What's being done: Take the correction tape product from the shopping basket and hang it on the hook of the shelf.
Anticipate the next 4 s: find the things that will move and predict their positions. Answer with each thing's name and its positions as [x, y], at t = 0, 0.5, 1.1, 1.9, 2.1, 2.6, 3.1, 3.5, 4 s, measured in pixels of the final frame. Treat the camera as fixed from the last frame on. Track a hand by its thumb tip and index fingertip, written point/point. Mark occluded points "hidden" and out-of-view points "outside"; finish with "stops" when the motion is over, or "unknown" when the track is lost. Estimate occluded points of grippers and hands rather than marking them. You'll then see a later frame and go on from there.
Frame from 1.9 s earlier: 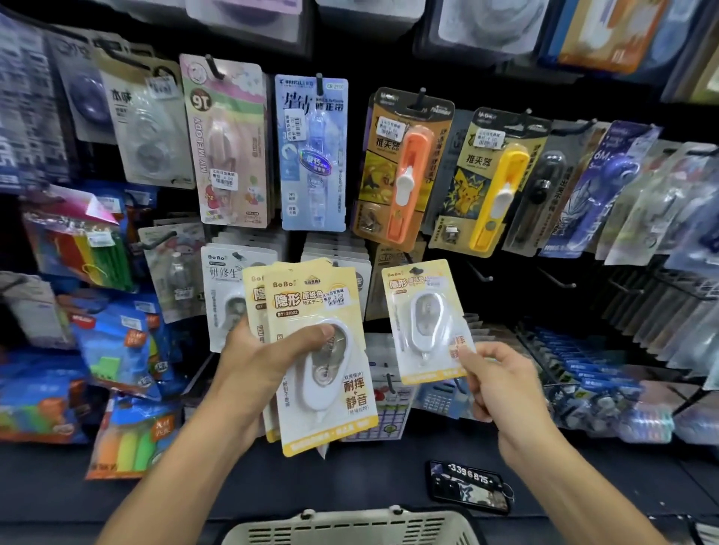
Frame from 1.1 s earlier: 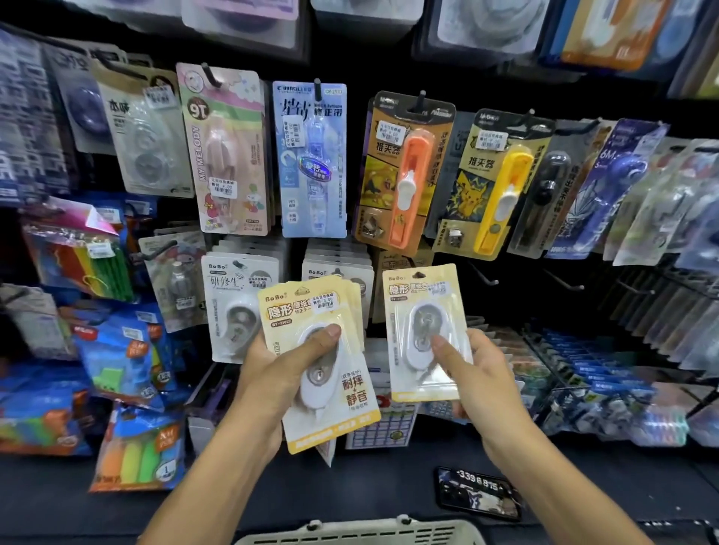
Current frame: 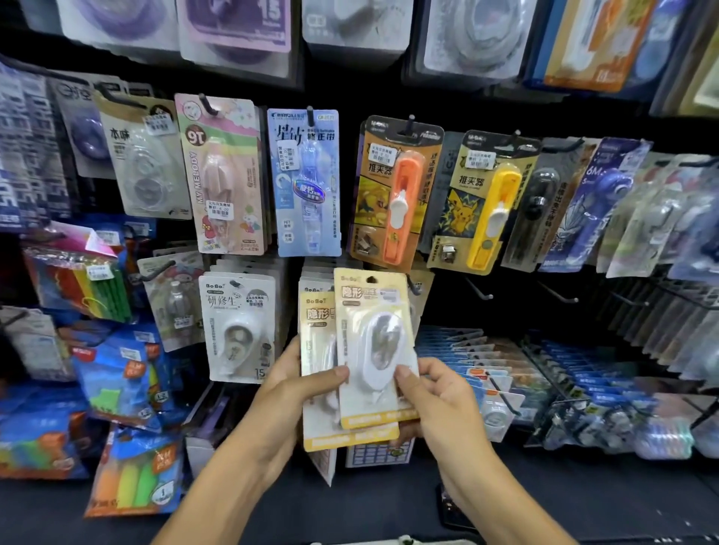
yellow correction tape pack: [376, 347] [418, 335] hidden hidden hidden hidden hidden hidden hidden
yellow correction tape pack: [324, 371] [329, 348] [409, 343] hidden hidden hidden hidden hidden hidden
yellow correction tape pack: hidden hidden [337, 357] [413, 344] [425, 350] [406, 317] hidden hidden hidden
left hand: [354, 379]/[342, 334] [336, 352]/[308, 317] [330, 343]/[327, 321] [354, 355]/[347, 315] [341, 383]/[341, 322] [327, 504]/[329, 463] outside outside outside
right hand: [395, 370]/[390, 376] [437, 357]/[445, 360] [427, 364]/[420, 363] [428, 365]/[440, 334] [445, 367]/[442, 338] [415, 503]/[405, 478] outside outside outside

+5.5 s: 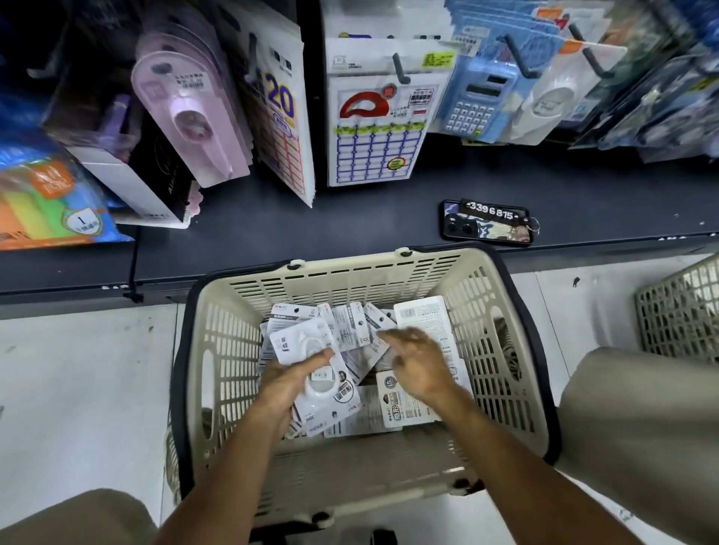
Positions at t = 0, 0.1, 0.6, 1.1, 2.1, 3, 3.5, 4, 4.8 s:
white correction tape pack: [315, 373] [313, 372] [311, 370] [310, 351] hidden hidden hidden hidden hidden
yellow correction tape pack: [428, 326] [428, 326] [422, 351] [401, 295] [321, 388] [318, 396] [317, 399] [341, 366] [287, 49]
yellow correction tape pack: [407, 402] [407, 402] [407, 402] [407, 402] [412, 399] [344, 359] [342, 360] [360, 363] hidden
white correction tape pack: hidden hidden hidden hidden hidden hidden hidden [375, 331] outside
left hand: [340, 357]/[322, 351] [336, 359]/[318, 350] [335, 359]/[316, 344] [337, 350]/[310, 327] [342, 354]/[313, 348] [341, 343]/[336, 347] [331, 372]/[320, 358] [361, 349]/[338, 326] unknown
right hand: [387, 361]/[374, 330] [412, 379]/[405, 328] [403, 397]/[428, 327] [419, 293]/[407, 289] [391, 367]/[392, 344] [338, 369]/[349, 363] [369, 354]/[368, 355] [394, 339]/[385, 328] outside

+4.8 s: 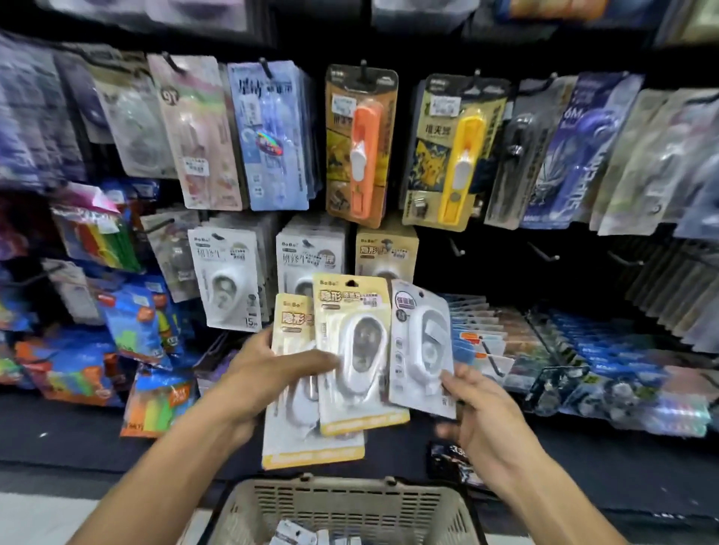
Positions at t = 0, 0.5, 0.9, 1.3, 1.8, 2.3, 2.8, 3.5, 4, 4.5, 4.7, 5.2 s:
white correction tape pack: hidden hidden hidden hidden hidden hidden hidden [289, 330] [319, 335] [415, 302] [416, 393] [354, 325]
white correction tape pack: hidden hidden hidden hidden hidden hidden hidden hidden hidden [331, 319] [339, 325] [314, 300]
yellow correction tape pack: [303, 388] [335, 363] [348, 362] [351, 363] [300, 331] [303, 332] [301, 332] [394, 301] [390, 265] stops
yellow correction tape pack: [358, 353] [377, 318] [387, 318] [397, 319] [402, 297] [395, 300] [377, 286] [377, 286] hidden hidden hidden hidden
white correction tape pack: [422, 348] [474, 301] [465, 296] [435, 263] stops
left hand: [340, 369]/[326, 338] [354, 344]/[346, 315] [366, 344]/[355, 315] [362, 346]/[349, 319] [313, 308]/[300, 289] [315, 310]/[302, 289] [315, 311]/[305, 294] [298, 309]/[288, 290] [337, 323]/[325, 304] [332, 331]/[331, 299] [349, 348]/[352, 317] [370, 337]/[346, 308]
right hand: [437, 376]/[427, 372] [502, 323]/[498, 320] [487, 326]/[499, 305] [412, 317]/[409, 316] [417, 292]/[424, 301] [407, 292]/[415, 303] [386, 310]/[393, 296] [402, 299]/[407, 292] [328, 351]/[344, 327] [451, 290]/[460, 273] [407, 322]/[427, 296] [368, 317]/[387, 310]

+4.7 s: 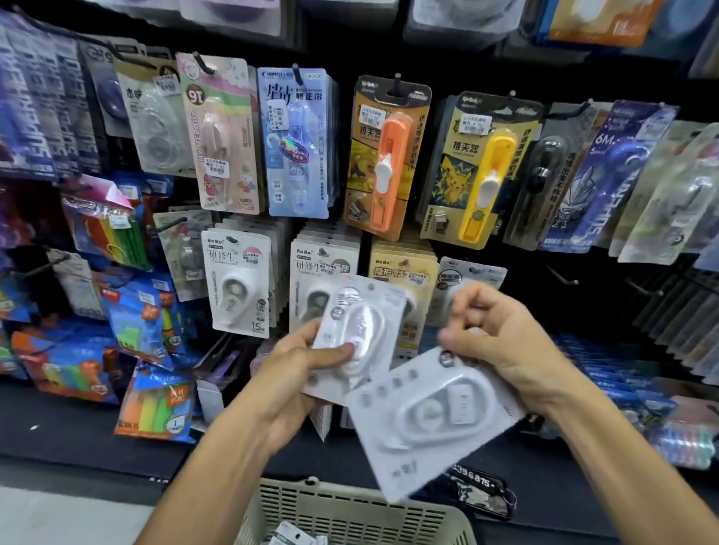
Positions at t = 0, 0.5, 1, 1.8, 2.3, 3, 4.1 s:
white correction tape pack: [436, 418] [371, 342] [487, 324] hidden hidden hidden hidden
white correction tape pack: [355, 339] [331, 312] [373, 328] [485, 321] [466, 306] hidden hidden
left hand: [365, 364]/[368, 332] [389, 356]/[361, 322] [381, 339]/[366, 311] [407, 334]/[402, 287] [389, 346]/[393, 284] outside outside
right hand: [428, 343]/[450, 317] [389, 336]/[405, 327] [490, 330]/[509, 320] [485, 324]/[511, 304] [469, 322]/[489, 289] outside outside

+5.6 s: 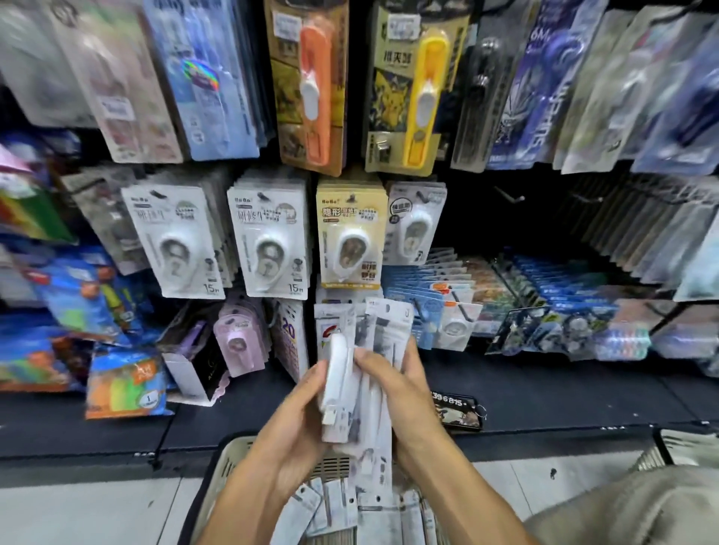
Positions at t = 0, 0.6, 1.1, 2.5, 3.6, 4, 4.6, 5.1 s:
white correction tape pack: [340, 376] [362, 340] [367, 351] [290, 269] [321, 254] [324, 251] [326, 252] [419, 244]
white correction tape pack: [382, 371] [401, 333] [408, 279] [347, 298] [375, 255] [435, 272] [426, 243] hidden
left hand: [340, 366]/[361, 365] [375, 339]/[370, 325] [379, 334]/[392, 340] [286, 243]/[302, 242] [369, 263]/[345, 238] [340, 254]/[326, 231] [342, 255]/[328, 231] [368, 256]/[362, 235]
right hand: [356, 347]/[367, 323] [392, 266]/[398, 286] [401, 267]/[409, 272] [346, 340]/[345, 287] [388, 269]/[388, 271] [440, 265]/[436, 264] [435, 253]/[449, 242] [421, 254]/[438, 222]

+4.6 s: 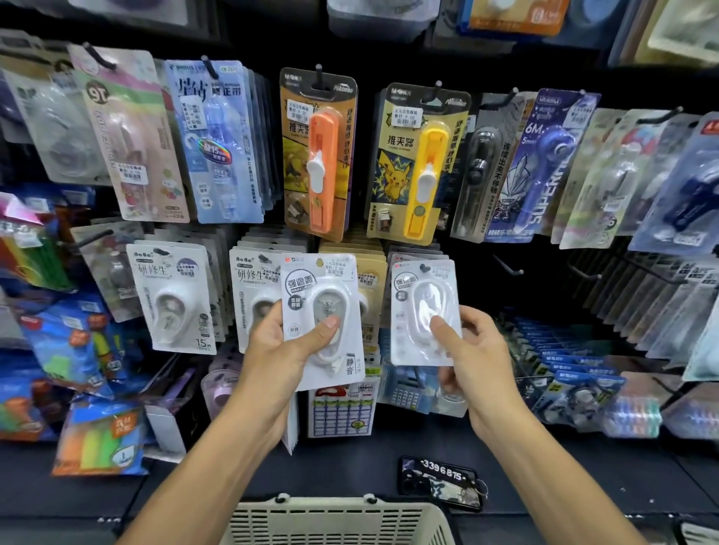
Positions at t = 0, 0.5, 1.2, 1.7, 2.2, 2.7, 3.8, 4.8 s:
white correction tape pack: [322, 320] [417, 315] [427, 316] [410, 276] [408, 267] hidden hidden hidden
left hand: [338, 326]/[325, 298] [365, 328]/[360, 305] [337, 343]/[324, 282] [323, 353]/[322, 292] [313, 361]/[315, 304] outside outside outside
right hand: [434, 323]/[448, 311] [418, 326]/[437, 296] [434, 329]/[444, 303] [416, 331]/[404, 288] [405, 328]/[395, 287] outside outside outside

